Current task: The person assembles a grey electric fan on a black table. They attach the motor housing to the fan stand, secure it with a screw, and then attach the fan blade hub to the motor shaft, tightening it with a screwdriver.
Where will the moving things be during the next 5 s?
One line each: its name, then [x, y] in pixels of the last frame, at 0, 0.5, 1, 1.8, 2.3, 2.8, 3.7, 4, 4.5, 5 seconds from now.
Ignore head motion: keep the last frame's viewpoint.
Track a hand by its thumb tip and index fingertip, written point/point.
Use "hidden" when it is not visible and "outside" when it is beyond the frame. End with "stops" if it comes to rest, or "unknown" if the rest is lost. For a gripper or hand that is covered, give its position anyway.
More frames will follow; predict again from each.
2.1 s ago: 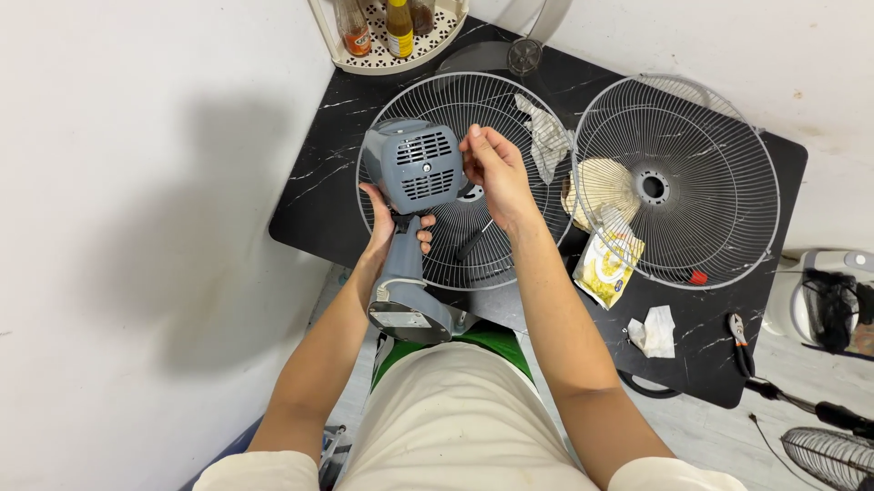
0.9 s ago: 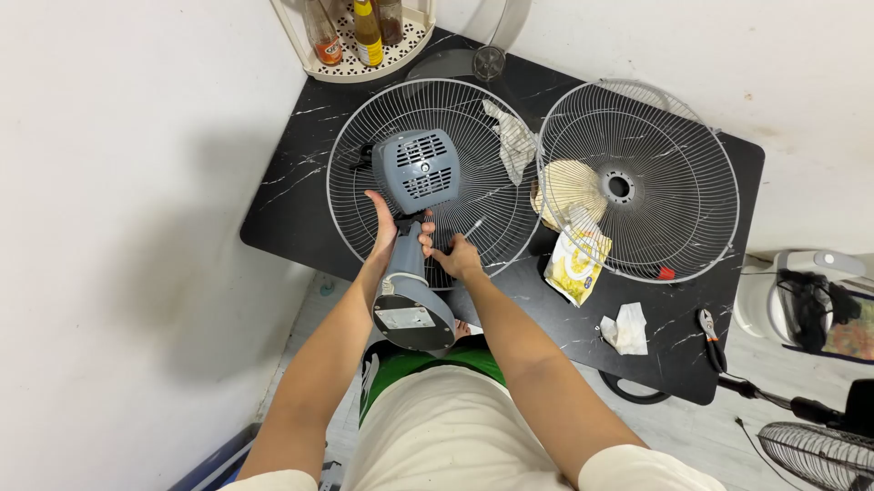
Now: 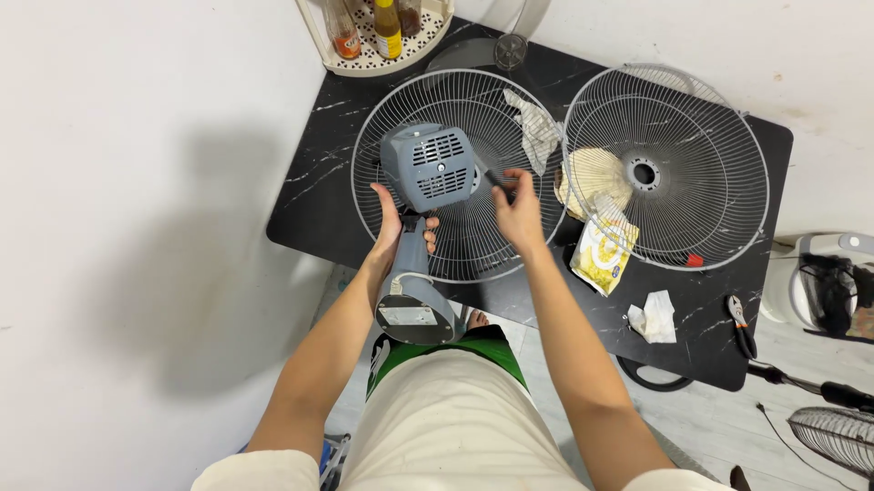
right hand: [496, 191]/[507, 176] [508, 202]/[512, 181] [507, 200]/[508, 178] [511, 202]/[512, 181] [493, 189]/[500, 175] [479, 192]/[489, 164] [476, 183]/[484, 166] [486, 189]/[497, 173] [483, 180]/[498, 150] [481, 182]/[495, 163]

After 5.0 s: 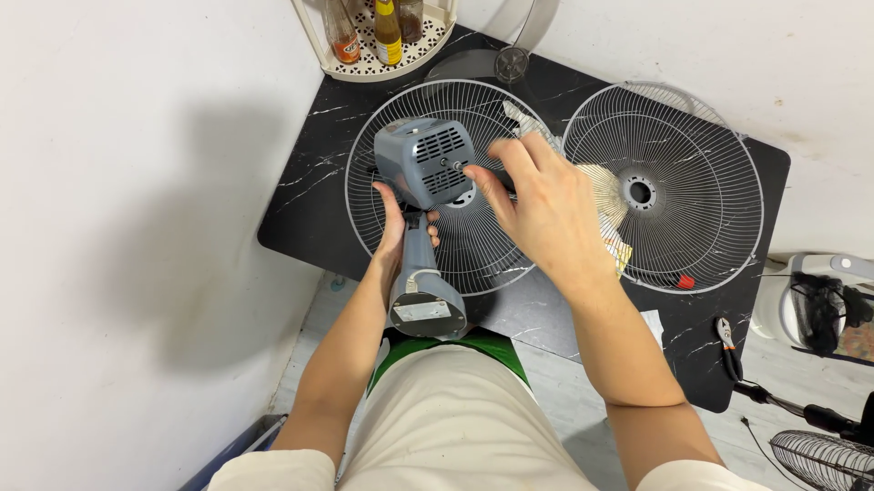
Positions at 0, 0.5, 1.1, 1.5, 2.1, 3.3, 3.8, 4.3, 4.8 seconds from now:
grey fan motor with stand: [417, 199] [414, 198] [414, 198] [411, 198] [408, 200] [409, 200] [413, 192] [426, 191] [436, 204]
black-handled screwdriver: [486, 173] [471, 161] [464, 157] [467, 159] [462, 160] [484, 121] [511, 122] hidden hidden
left hand: [374, 187]/[431, 197] [376, 186]/[434, 196] [375, 187]/[431, 204] [371, 187]/[428, 202] [370, 186]/[425, 197] [364, 183]/[412, 197] [366, 171]/[394, 177] [403, 177]/[391, 161] [434, 228]/[420, 170]
right hand: [478, 183]/[493, 165] [474, 180]/[483, 159] [477, 177]/[479, 154] [475, 176]/[484, 164] [495, 179]/[486, 163] [431, 185]/[473, 134] [464, 167]/[476, 132] [499, 157]/[479, 160] [509, 175]/[488, 167]

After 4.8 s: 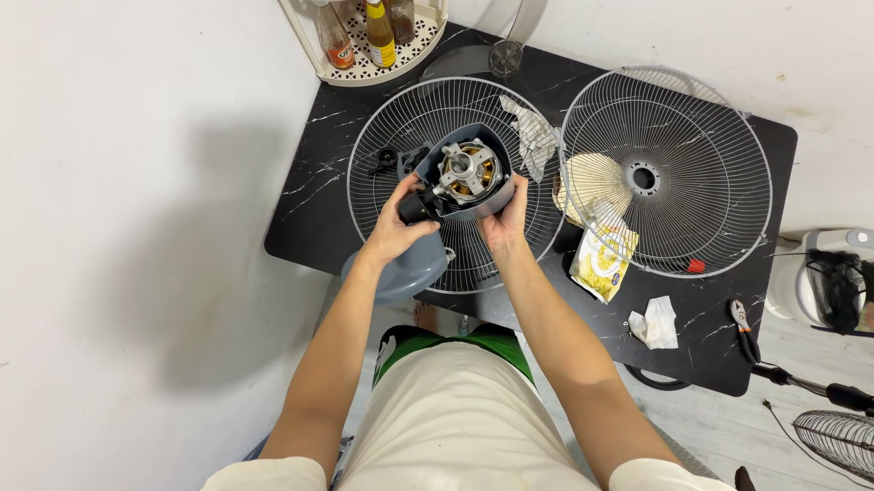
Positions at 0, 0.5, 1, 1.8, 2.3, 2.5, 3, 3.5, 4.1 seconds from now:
grey fan motor with stand: [440, 205] [439, 207] [435, 222] [473, 225] [476, 225] [479, 227] [480, 223] [477, 217] [484, 233]
black-handled screwdriver: hidden hidden [483, 253] [506, 250] [507, 253] [505, 255] hidden hidden hidden
grey perforated motor cover: [412, 161] [412, 161] [412, 161] [412, 161] [412, 161] [412, 161] [412, 161] [412, 161] [432, 158]
left hand: [439, 229]/[421, 172] [441, 229]/[417, 173] [442, 241]/[425, 185] [468, 245]/[452, 194] [470, 245]/[454, 198] [473, 247]/[460, 197] [477, 244]/[458, 189] [473, 220]/[471, 185] [440, 193]/[419, 182]
right hand: [512, 171]/[490, 164] [505, 181]/[485, 177] [484, 226]/[477, 232] [495, 238]/[503, 244] [491, 241]/[501, 242] [492, 246]/[500, 241] [508, 231]/[536, 203] [487, 214]/[487, 198] [450, 197]/[448, 189]

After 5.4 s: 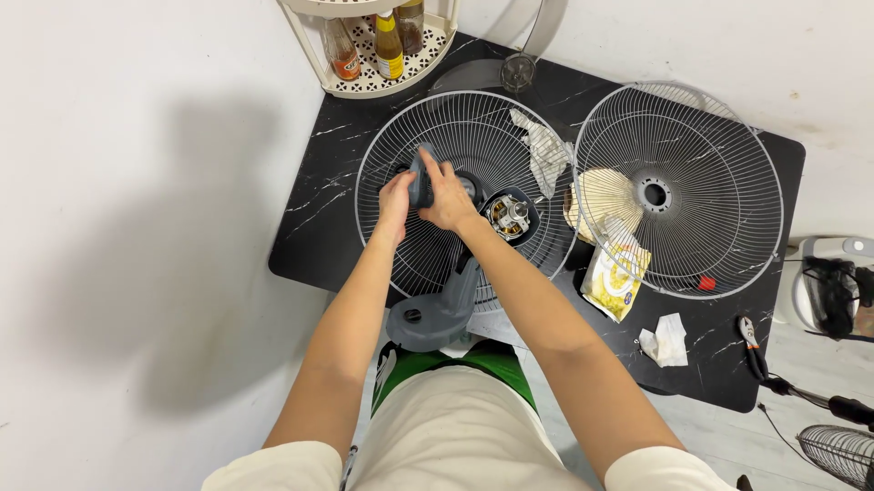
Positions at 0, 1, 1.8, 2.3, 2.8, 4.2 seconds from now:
grey perforated motor cover: [422, 176] [535, 182] [490, 221] stops
left hand: [411, 175]/[418, 177] [516, 181]/[507, 152] [481, 210]/[473, 194] [468, 201]/[466, 197] [472, 214]/[465, 210] [472, 206]/[473, 198]
right hand: [426, 213]/[423, 156] [554, 199]/[578, 181] [490, 241]/[521, 220] [464, 259]/[520, 223] [473, 261]/[516, 223] [507, 221]/[505, 217]

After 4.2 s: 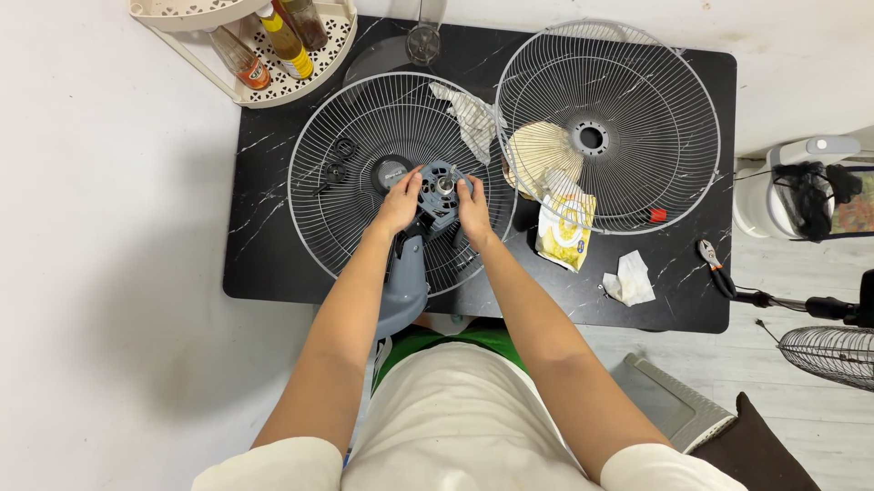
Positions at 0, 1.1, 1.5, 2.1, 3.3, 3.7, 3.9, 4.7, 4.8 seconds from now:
small white tissue: [630, 280] [630, 280] [630, 280] [630, 280] [643, 260] [642, 252] [644, 256] [629, 265] [629, 265]
left hand: [419, 172]/[422, 165] [435, 205]/[432, 182] [485, 225]/[489, 207] [610, 274]/[619, 251] [613, 290]/[614, 271] [613, 288]/[618, 278] [616, 287]/[620, 272] [611, 270]/[602, 268] [602, 264]/[592, 263]
right hand: [462, 181]/[461, 177] [451, 201]/[462, 187] [492, 214]/[502, 201] [609, 260]/[614, 248] [636, 280]/[637, 269] [647, 272]/[657, 262] [645, 285]/[659, 267] [613, 275]/[615, 266] [606, 271]/[606, 262]

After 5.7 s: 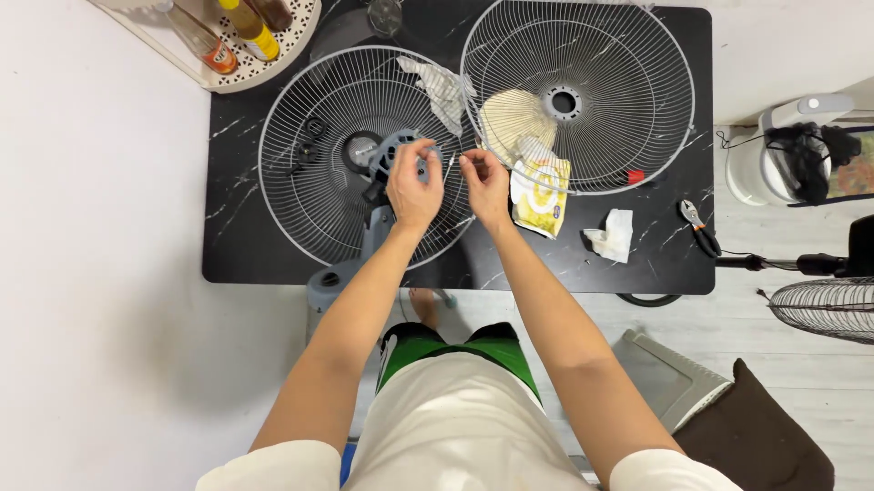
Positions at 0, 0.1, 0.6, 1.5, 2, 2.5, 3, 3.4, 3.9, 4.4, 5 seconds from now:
grey fan motor with stand: [380, 195] [380, 195] [380, 195] [403, 195] [400, 193] [392, 197] stops
grey perforated motor cover: [396, 153] [415, 149] [413, 152] [405, 144] [404, 150] [407, 160] [408, 158] [410, 159] stops
left hand: [436, 155]/[431, 141] [418, 143]/[411, 126] [410, 131]/[409, 124] [408, 149]/[406, 135] [407, 151]/[406, 140] [406, 151]/[404, 140] [414, 151]/[410, 146] [420, 162]/[411, 149] [432, 171]/[412, 139] [435, 173]/[415, 140] [434, 178]/[418, 148]
right hand: [462, 160]/[464, 157] [451, 156]/[454, 153] [445, 138]/[444, 138] [439, 112]/[436, 113] [440, 138]/[441, 142] [430, 143]/[432, 143] [431, 149]/[434, 147] [430, 153]/[428, 147] [429, 157]/[426, 153] [431, 162]/[426, 157] [430, 163]/[427, 160]

